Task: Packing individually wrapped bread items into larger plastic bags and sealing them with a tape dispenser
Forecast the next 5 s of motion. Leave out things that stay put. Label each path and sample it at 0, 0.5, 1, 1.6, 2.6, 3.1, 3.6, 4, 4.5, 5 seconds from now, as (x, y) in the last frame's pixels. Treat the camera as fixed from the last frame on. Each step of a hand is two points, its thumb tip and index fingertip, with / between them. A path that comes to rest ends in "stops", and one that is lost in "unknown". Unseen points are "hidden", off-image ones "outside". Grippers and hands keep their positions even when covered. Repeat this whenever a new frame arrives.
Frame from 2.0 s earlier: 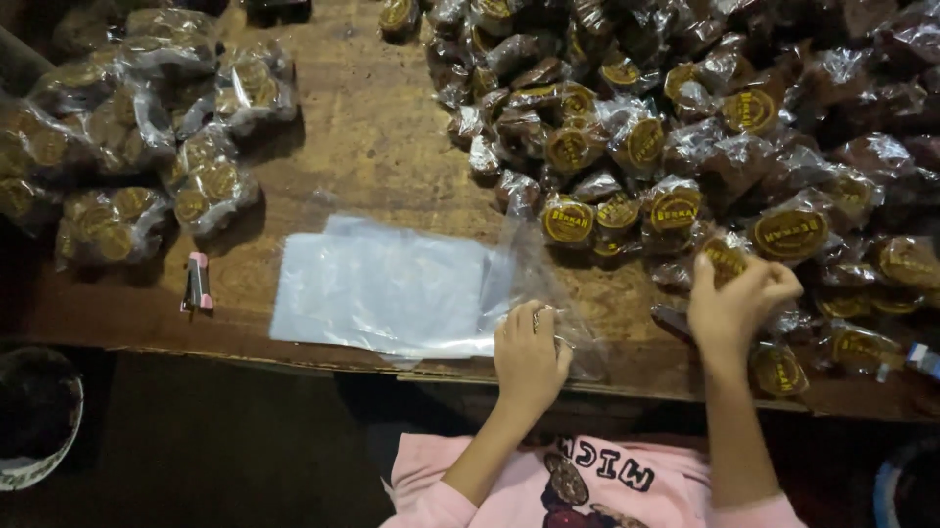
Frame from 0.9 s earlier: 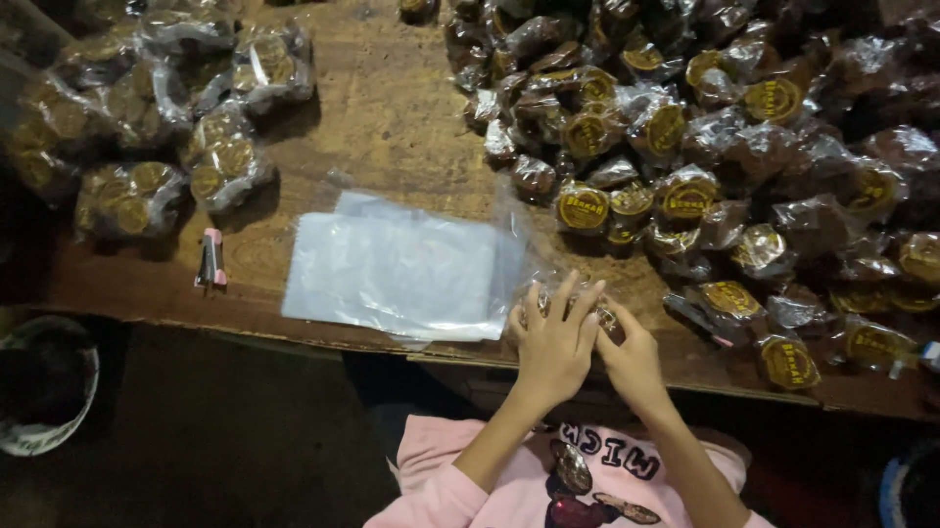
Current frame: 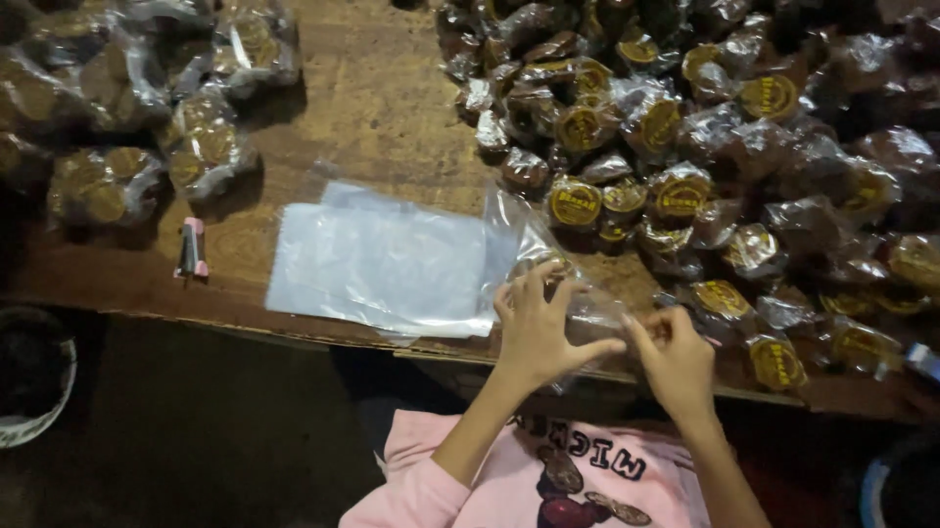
clear plastic bag: (555, 286) (552, 297) (554, 296) (562, 306) (571, 304) (570, 301) (567, 300) (565, 295) (560, 291) (562, 287)
wrapped bread with yellow label: (575, 291) (563, 278) (564, 280) (566, 282) (572, 275) (570, 264) (572, 267) (571, 262) stops
left hand: (609, 337)/(576, 285) (562, 273)/(554, 249) (572, 281)/(565, 265) (571, 286)/(567, 268) (573, 284)/(564, 248) (568, 275)/(564, 240) stops
right hand: (626, 329)/(640, 329) (565, 304)/(573, 298) (567, 302)/(573, 279) (583, 324)/(586, 310) (522, 325)/(562, 334) (544, 321)/(557, 314) (563, 316)/(574, 289) (588, 300)/(614, 287) (574, 274)/(581, 267) (564, 275)/(554, 279)

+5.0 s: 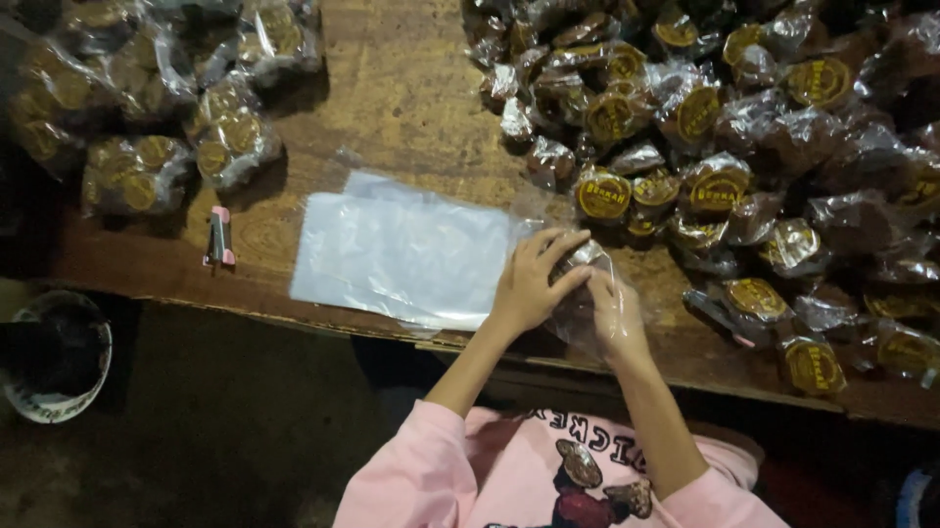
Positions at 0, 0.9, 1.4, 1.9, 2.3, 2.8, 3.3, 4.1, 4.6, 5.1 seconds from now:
wrapped bread with yellow label: (701, 238) (701, 238) (701, 238) (701, 238) (699, 234) (670, 255) (671, 303) (674, 397) (625, 319) (600, 316)
left hand: (588, 271)/(587, 232) (588, 275)/(590, 241) (577, 262)/(591, 239) (580, 267)/(572, 228) (583, 274)/(589, 235) (631, 370)/(609, 288) (624, 356)/(605, 307) (582, 354)/(585, 342) (585, 353)/(571, 340) (586, 366)/(589, 352)
right hand: (581, 269)/(571, 273) (592, 273)/(594, 271) (577, 293)/(586, 278) (560, 305)/(566, 296) (665, 250)/(677, 222) (653, 271)/(693, 238) (692, 248)/(747, 214) (670, 395)/(634, 359) (614, 312)/(621, 294) (589, 322)/(604, 300)

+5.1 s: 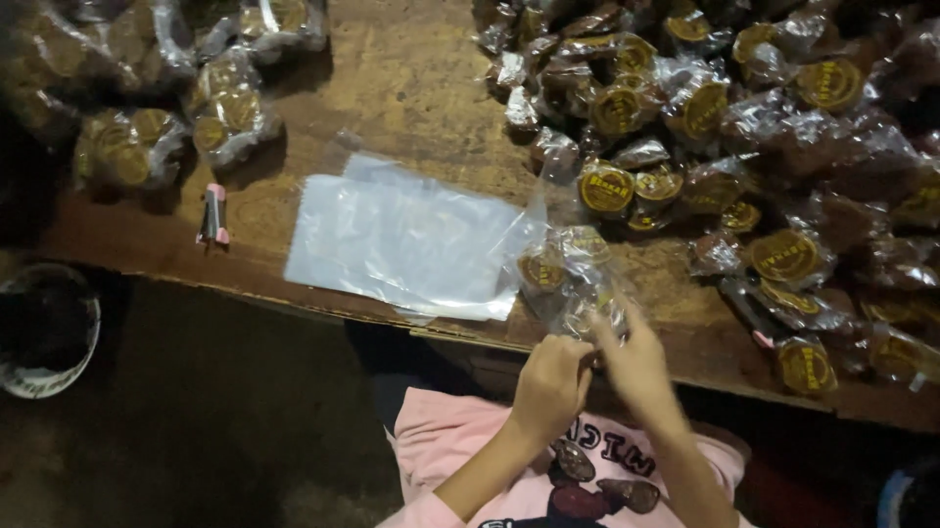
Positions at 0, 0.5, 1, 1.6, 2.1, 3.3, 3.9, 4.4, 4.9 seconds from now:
clear plastic bag: (573, 279) (570, 283) (589, 297) (612, 296) (581, 281) (572, 256) (573, 259) (567, 261) (562, 264)
wrapped bread with yellow label: (583, 246) (581, 242) (539, 218) hidden hidden (550, 187) (550, 183) (544, 187) (543, 188)
wrapped bread with yellow label: (540, 270) (539, 265) (514, 254) hidden hidden (514, 206) (513, 204) (507, 209) (508, 213)
wrapped bread with yellow label: (602, 308) (582, 302) (559, 259) hidden hidden (554, 230) (556, 231) (552, 232) (558, 227)
wrapped bread with yellow label: (712, 191) (712, 191) (712, 191) (712, 191) (712, 191) (688, 217) (685, 401) (571, 290) (559, 274)
left hand: (586, 356)/(590, 343) (591, 372)/(566, 354) (618, 415)/(609, 423) (583, 232)/(567, 200) (596, 304)/(589, 227) (616, 314)/(588, 309) (614, 334)/(604, 325) (596, 359)/(602, 344) (585, 379)/(576, 381)
right hand: (592, 314)/(607, 293) (591, 314)/(603, 277) (564, 306)/(550, 236) (573, 330)/(597, 246) (669, 290)/(650, 274) (656, 237)/(698, 200) (686, 387)/(640, 354) (573, 295)/(595, 257) (564, 310)/(551, 276)

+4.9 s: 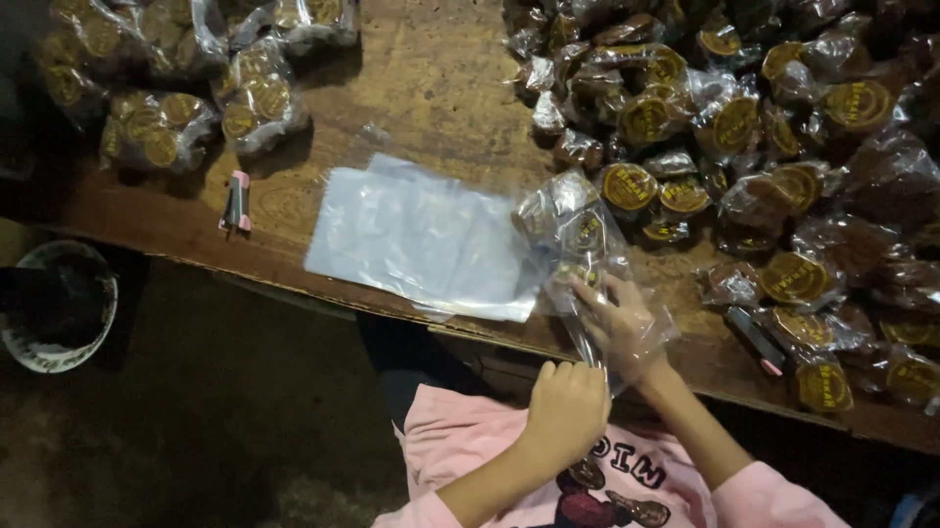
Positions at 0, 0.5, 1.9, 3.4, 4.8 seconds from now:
clear plastic bag: (585, 271) (590, 268) (606, 283) (594, 258) (597, 274)
wrapped bread with yellow label: (533, 219) (533, 220) (524, 220) (536, 239) hidden
wrapped bread with yellow label: (580, 282) (580, 280) hidden (611, 275) hidden
wrapped bread with yellow label: (683, 197) (683, 197) (710, 245) (630, 259) hidden
left hand: (603, 387)/(593, 389) (619, 355)/(596, 355) (591, 278)/(599, 233) (705, 330)/(713, 301) (618, 298)/(680, 222)
right hand: (582, 317)/(573, 283) (591, 318)/(583, 283) (697, 256)/(724, 195) (630, 298)/(645, 270) (658, 295)/(649, 273)

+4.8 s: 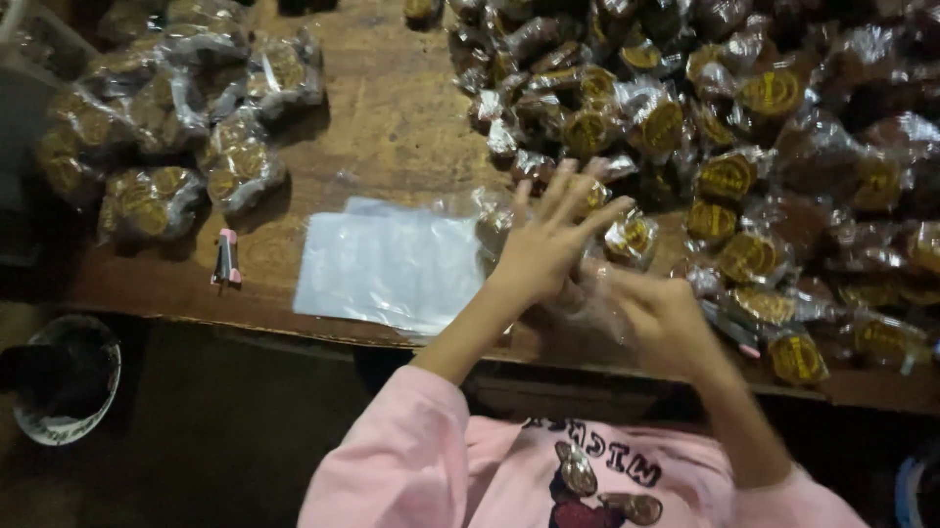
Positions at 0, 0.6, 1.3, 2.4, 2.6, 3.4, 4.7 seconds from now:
clear plastic bag: (551, 271) (585, 294) (606, 297) (580, 286) (583, 291) (602, 298) (205, 41)
black and pink stapler: (731, 330) (731, 330) hidden hidden hidden (634, 188) (656, 299)
left hand: (579, 292)/(618, 212) (575, 239)/(593, 268) (606, 278)/(608, 241) (569, 234)/(562, 228) (569, 234)/(561, 240) (610, 249)/(586, 237) (427, 249)/(433, 243)
right hand: (605, 282)/(595, 262) (590, 300)/(584, 276) (622, 285)/(623, 282) (685, 284)/(702, 276) (709, 325)/(711, 307) (637, 171)/(612, 226) (645, 304)/(679, 301)

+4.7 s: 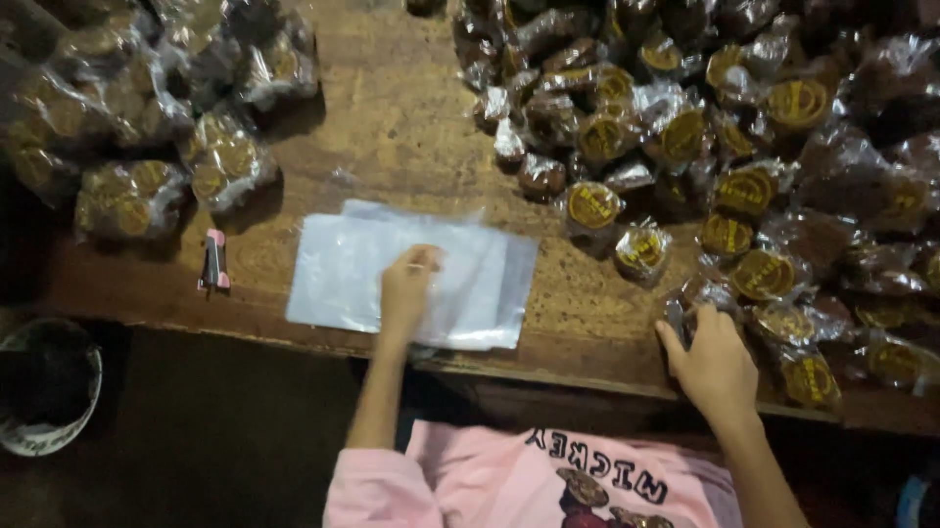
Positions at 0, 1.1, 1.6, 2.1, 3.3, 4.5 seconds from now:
black and pink stapler: (679, 323) hidden (715, 323) stops
clear plastic bag: (419, 279) (418, 269) (418, 275) (537, 260) (559, 273) (555, 275)
wrapped bread with yellow label: (590, 205) (538, 169) (587, 319) (633, 289) (573, 288) (542, 294)
wrapped bread with yellow label: (642, 249) (642, 249) (642, 249) (642, 249) (642, 249) (653, 331)
left hand: (431, 258)/(437, 250) (486, 268)/(477, 291) (525, 280)/(491, 295) (565, 293)/(542, 294) (579, 354)/(573, 324) (574, 314)/(577, 274)
right hand: (658, 319)/(693, 316) (522, 191)/(545, 153) (582, 338)/(585, 280) (622, 317)/(645, 264) (555, 316)/(554, 281) (653, 350)/(673, 309)

